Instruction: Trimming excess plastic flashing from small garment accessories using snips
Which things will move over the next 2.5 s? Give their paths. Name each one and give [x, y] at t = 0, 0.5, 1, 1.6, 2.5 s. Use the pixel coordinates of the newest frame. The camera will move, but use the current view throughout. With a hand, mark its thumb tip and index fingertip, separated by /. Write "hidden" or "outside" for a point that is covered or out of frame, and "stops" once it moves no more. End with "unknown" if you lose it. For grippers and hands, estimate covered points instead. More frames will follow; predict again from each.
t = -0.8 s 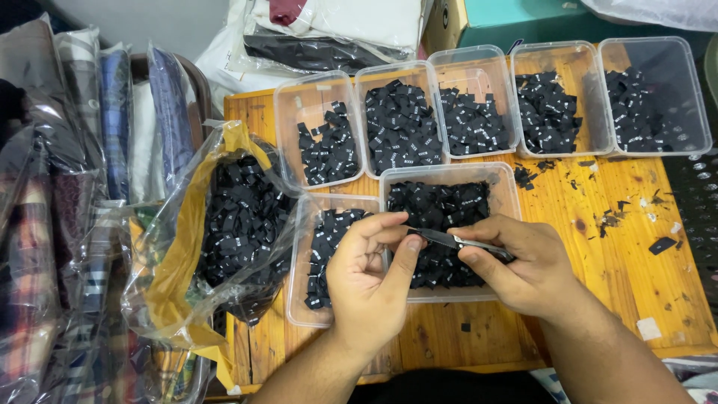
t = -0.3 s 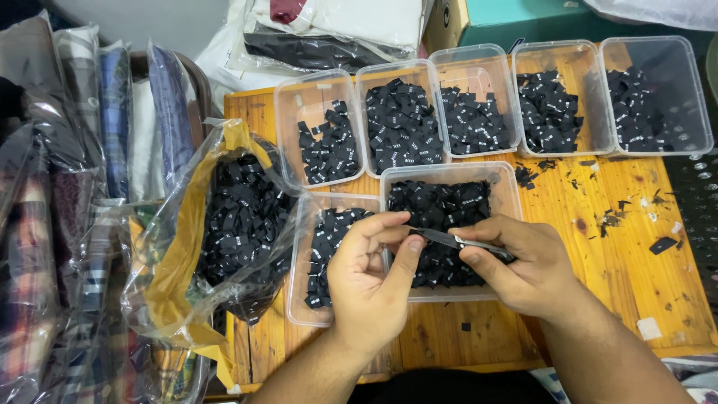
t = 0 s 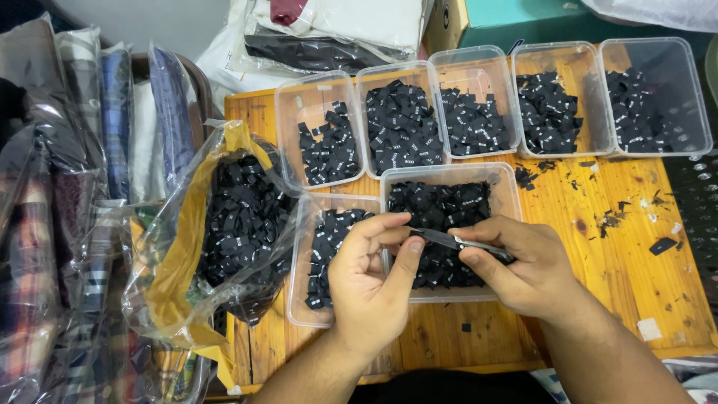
left hand: [417, 242]/[407, 219] [418, 242]/[409, 219] [421, 244]/[413, 220] [421, 242]/[413, 219] [416, 241]/[419, 235]

